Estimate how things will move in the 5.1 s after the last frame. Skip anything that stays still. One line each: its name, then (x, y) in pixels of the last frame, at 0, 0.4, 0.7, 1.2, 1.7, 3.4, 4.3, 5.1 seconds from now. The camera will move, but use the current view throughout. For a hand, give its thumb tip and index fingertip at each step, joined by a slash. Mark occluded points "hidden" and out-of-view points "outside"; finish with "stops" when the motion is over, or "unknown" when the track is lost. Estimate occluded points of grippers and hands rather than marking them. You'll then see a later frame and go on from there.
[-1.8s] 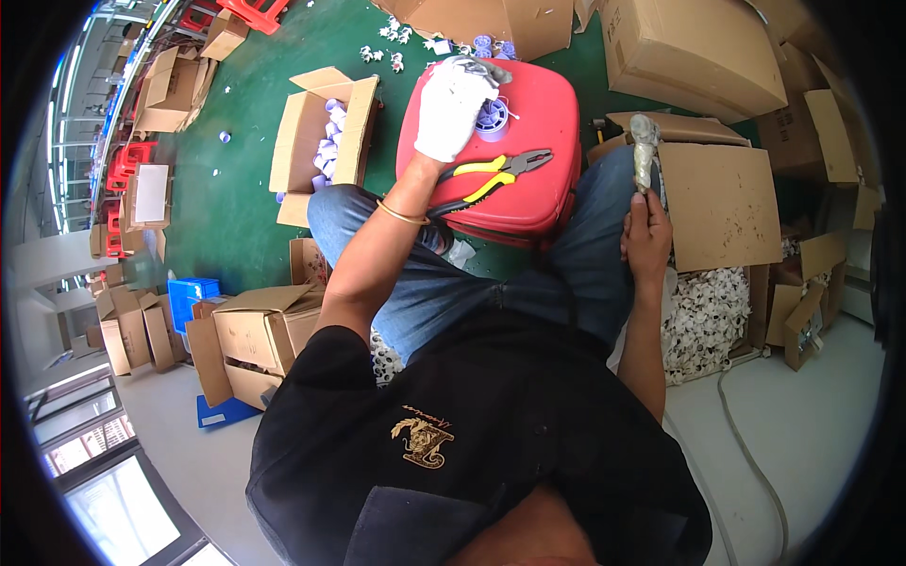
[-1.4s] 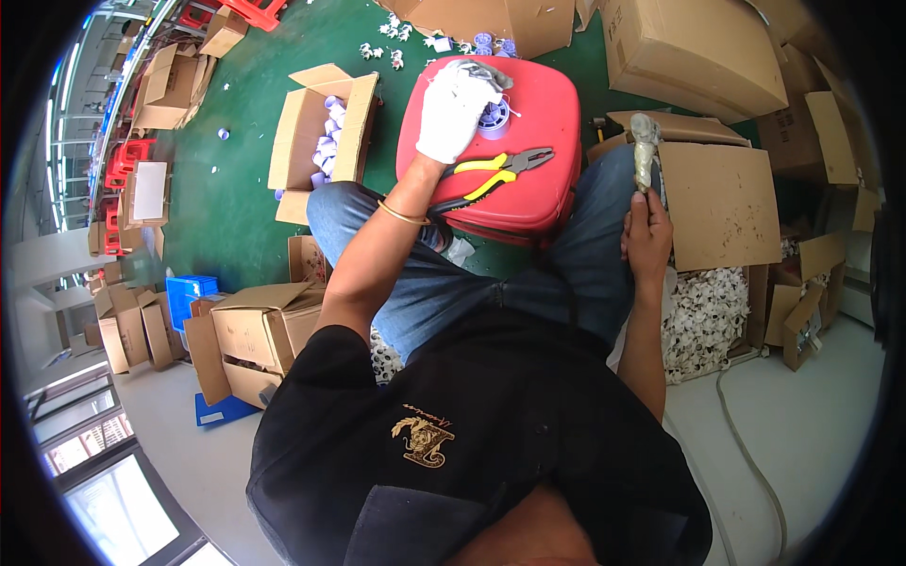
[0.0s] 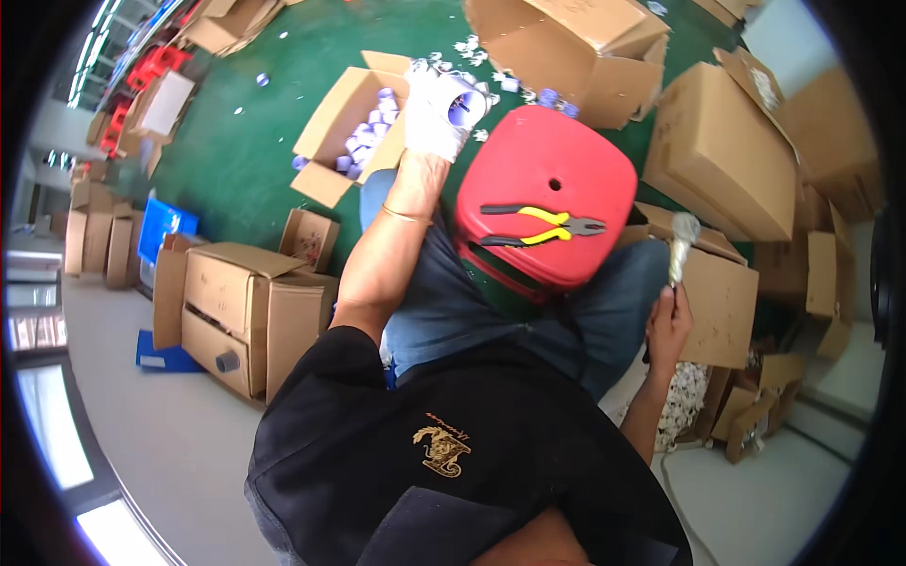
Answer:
hammer with wrapped head: (679, 255) (666, 261) (666, 262) (679, 221) (689, 210) (716, 229) (703, 224) (696, 199)
dirty white rag: (428, 71) (345, 103) (347, 100) (412, 119) (437, 152) (478, 81) (480, 88) (524, 171)
purple plastic cup: (467, 109) (379, 113) (377, 112) (480, 146) (617, 215) hidden hidden hidden
purple plastic cup: (510, 85) (510, 85) (510, 85) (510, 85) (510, 85) (510, 85) (489, 75) (553, 157)
left hand: (433, 65)/(448, 78) (351, 92)/(360, 92) (348, 94)/(359, 93) (415, 125)/(419, 134) (452, 146)/(468, 139) (472, 85)/(467, 88) (487, 81)/(487, 77) (537, 179)/(554, 155)
right hand: (667, 288)/(661, 278) (655, 290)/(649, 281) (654, 291)/(650, 283) (615, 263)/(642, 237) (610, 228)/(638, 203) (684, 243)/(694, 238) (673, 244)/(682, 236) (670, 199)/(669, 205)

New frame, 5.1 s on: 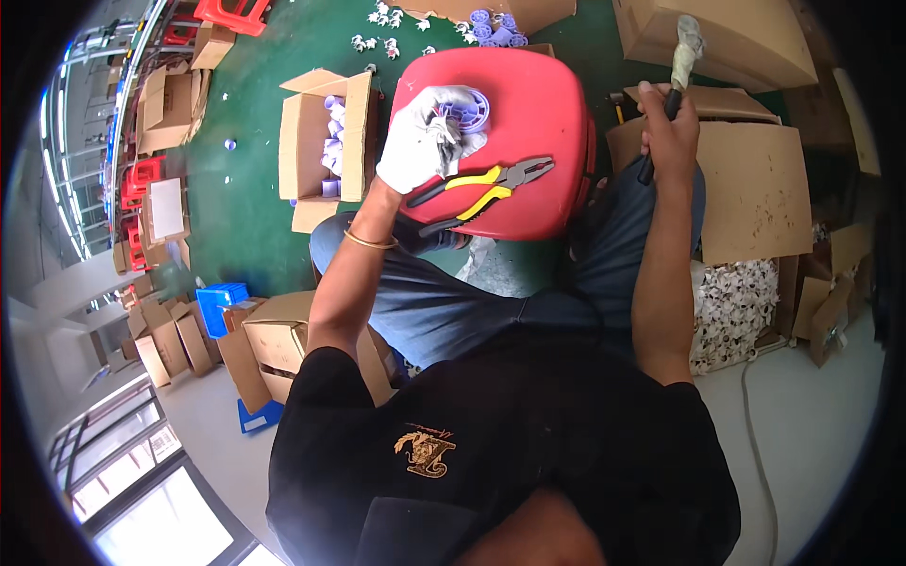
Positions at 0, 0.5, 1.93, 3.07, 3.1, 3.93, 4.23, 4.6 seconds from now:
hammer with wrapped head: (681, 71) (677, 63) (684, 65) (524, 49) (514, 50) (532, 83) (640, 76) (658, 154)
dirty white rag: (446, 139) (404, 167) (439, 75) (481, 96) (479, 105) (496, 102) (386, 68) (297, 145)
purple plastic cup: (464, 110) (465, 123) (465, 123) hidden hidden hidden (443, 94) (340, 131)
left hand: (466, 139)/(471, 103) (423, 151)/(414, 114) (456, 98)/(455, 71) (488, 122)/(490, 95) (485, 125)/(488, 97) (493, 112)/(496, 96) (411, 85)/(411, 71) (294, 123)/(297, 109)
right hand: (646, 84)/(653, 89) (641, 76)/(650, 82) (651, 77)/(658, 80) (571, 139)/(561, 86) (571, 132)/(556, 73) (582, 145)/(573, 103) (650, 158)/(651, 117) (617, 210)/(632, 187)

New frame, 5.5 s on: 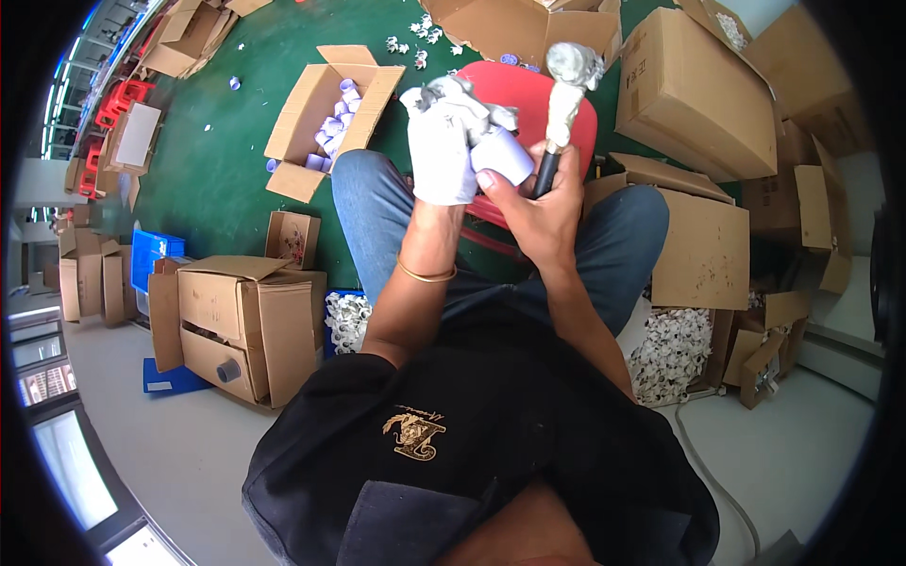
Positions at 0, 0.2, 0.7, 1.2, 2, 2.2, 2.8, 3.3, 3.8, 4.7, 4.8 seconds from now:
hammer with wrapped head: (561, 119) (549, 120) (600, 122) (612, 114) (711, 196) (699, 164) (694, 168) (691, 162) (679, 142) stops
dirty white rag: (442, 99) (422, 100) (471, 148) (467, 173) (259, 105) (326, 57) (498, 94) (492, 101) (428, 39) (430, 96) (409, 66)
purple plastic cup: (501, 158) (487, 177) (549, 165) (474, 126) (291, 120) hidden hidden hidden hidden hidden hidden
purple plastic cup: hidden hidden hidden hidden (509, 64) (509, 64) (508, 73) (489, 52) (457, 20) (524, 114) (524, 114)
left hand: (475, 120)/(463, 87) (452, 116)/(441, 91) (473, 146)/(492, 112) (407, 104)/(464, 104) (269, 101)/(262, 102) (332, 55)/(327, 52) (500, 83)/(505, 79) (488, 90)/(495, 86) (434, 41)/(436, 19) (439, 115)/(437, 87) (410, 67)/(420, 52)
right hand: (492, 179)/(530, 155) (490, 191)/(519, 162) (542, 179)/(580, 153) (541, 180)/(575, 147) (676, 211)/(687, 212) (666, 182)/(678, 181) (667, 183)/(675, 185) (662, 171)/(674, 181) (652, 160)/(658, 160) (657, 142)/(657, 153) (656, 138)/(656, 149)

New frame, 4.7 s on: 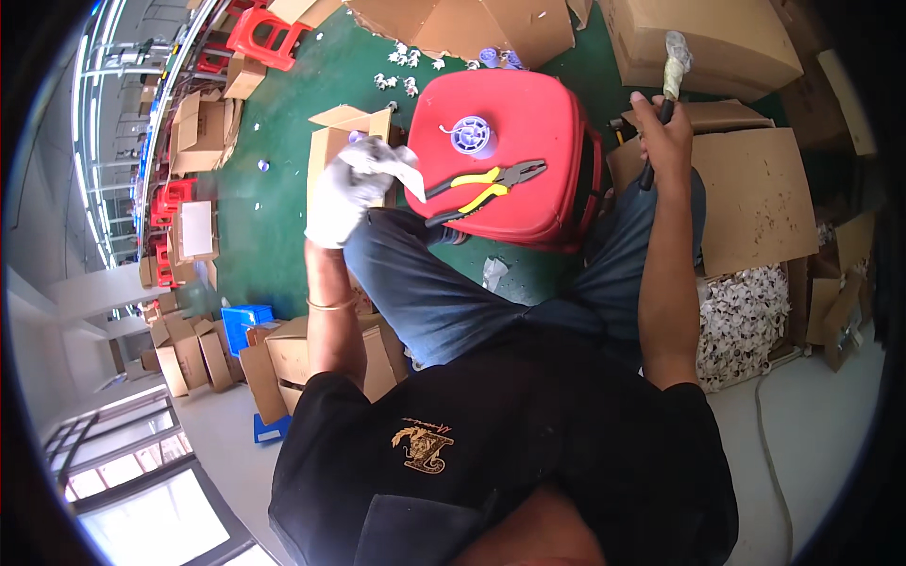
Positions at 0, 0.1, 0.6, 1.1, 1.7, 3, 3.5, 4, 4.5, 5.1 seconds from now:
hammer with wrapped head: (671, 85) (669, 81) (670, 79) (671, 82) (598, 83) (702, 157) (709, 165) (704, 187) (718, 201) (717, 215)
dirty white rag: (382, 160) (339, 155) (434, 94) (456, 90) (492, 112) (328, 124) (297, 161) (279, 120) (498, 103) (492, 106)
purple plastic cup: (473, 137) (473, 137) (473, 137) (473, 137) (490, 142) (358, 134) (323, 158) hidden hidden hidden
left hand: (396, 175)/(387, 146) (338, 158)/(344, 135) (440, 108)/(442, 99) (457, 105)/(457, 96) (486, 115)/(488, 106) (339, 128)/(332, 115) (291, 162)/(297, 151) (285, 118)/(285, 116) (492, 100)/(497, 86) (486, 100)/(488, 94)
right hand: (640, 96)/(650, 105) (636, 91)/(647, 101) (637, 92)/(648, 98) (640, 94)/(650, 101) (612, 117)/(606, 103) (687, 192)/(682, 173) (699, 201)/(694, 180) (693, 218)/(689, 201) (696, 221)/(696, 213) (692, 240)/(698, 227)

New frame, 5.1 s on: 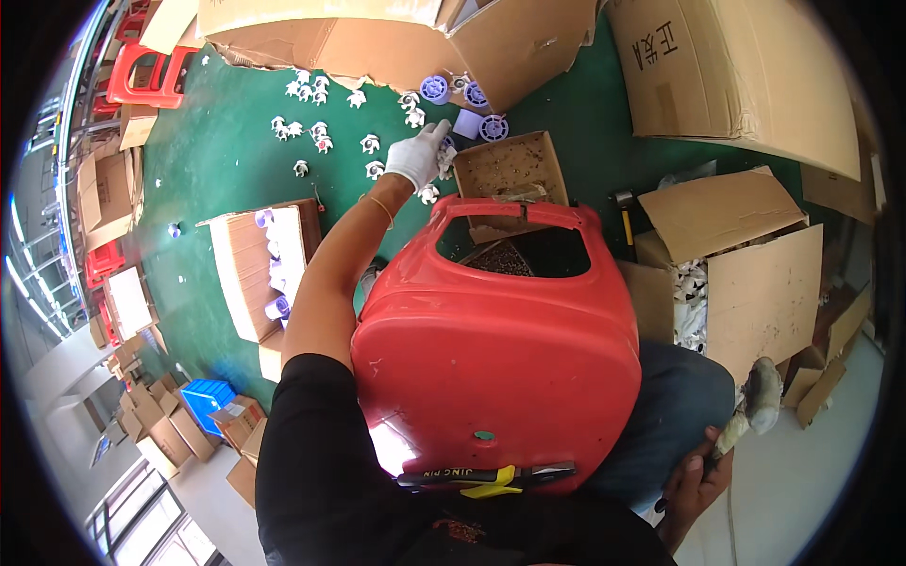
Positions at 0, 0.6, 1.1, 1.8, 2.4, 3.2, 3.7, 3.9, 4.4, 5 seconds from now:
hammer with wrapped head: (735, 429) (736, 418) (730, 404) (740, 394) (745, 398) (674, 473) (642, 520) (725, 484) (746, 393) (730, 410)
dirty white rag: (444, 158) (297, 172) (419, 410) (314, 436) (440, 364) (511, 372) (520, 381) (433, 376) (204, 401) (167, 301)
purple plastic cup: (444, 144) (315, 163) (468, 463) (472, 451) (472, 451) (496, 433) (498, 432) (460, 450) (244, 430) hidden
left hand: (435, 151)/(437, 139) (322, 189)/(297, 156) (443, 428)/(436, 375) (303, 459)/(297, 422) (420, 385)/(421, 364) (492, 386)/(492, 361) (499, 390)/(512, 381) (436, 388)/(452, 394) (213, 404)/(201, 400) (170, 296)/(173, 302)
right hand: (701, 459)/(711, 430) (695, 453)/(707, 418) (695, 431)/(709, 403) (699, 424)/(711, 394) (705, 426)/(715, 393) (675, 498)/(684, 472) (636, 533)/(643, 501) (692, 507)/(695, 475) (722, 423)/(723, 391) (708, 440)/(707, 409)

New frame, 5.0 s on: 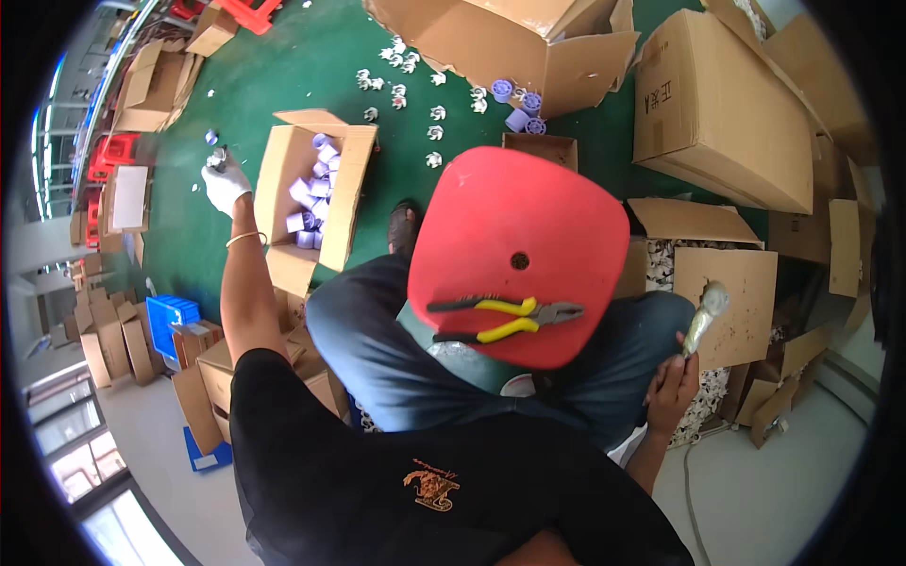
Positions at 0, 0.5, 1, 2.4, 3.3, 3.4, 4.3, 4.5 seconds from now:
hammer with wrapped head: (698, 330) (698, 339) (700, 342) (700, 301) (703, 304) (703, 304) (654, 290) (760, 331)
dirty white rag: (217, 158) (509, 130) (497, 128) (450, 164) (549, 187) (549, 181) (551, 207) (549, 212)
purple plastic cup: (518, 120) (518, 111) (497, 103) (529, 245) (529, 245) (529, 245) (535, 252) (532, 252)
left hand: (224, 154)/(220, 163) (501, 126)/(496, 122) (493, 118)/(486, 116) (433, 187)/(444, 157) (533, 204)/(532, 194) (531, 202)/(530, 191) (539, 222)/(543, 211) (536, 227)/(543, 213)
right hand: (682, 356)/(678, 333) (687, 355)/(679, 340) (681, 360)/(679, 341) (672, 327)/(676, 306) (674, 328)/(677, 308) (674, 328)/(678, 308) (651, 339)/(654, 307) (681, 373)/(684, 324)

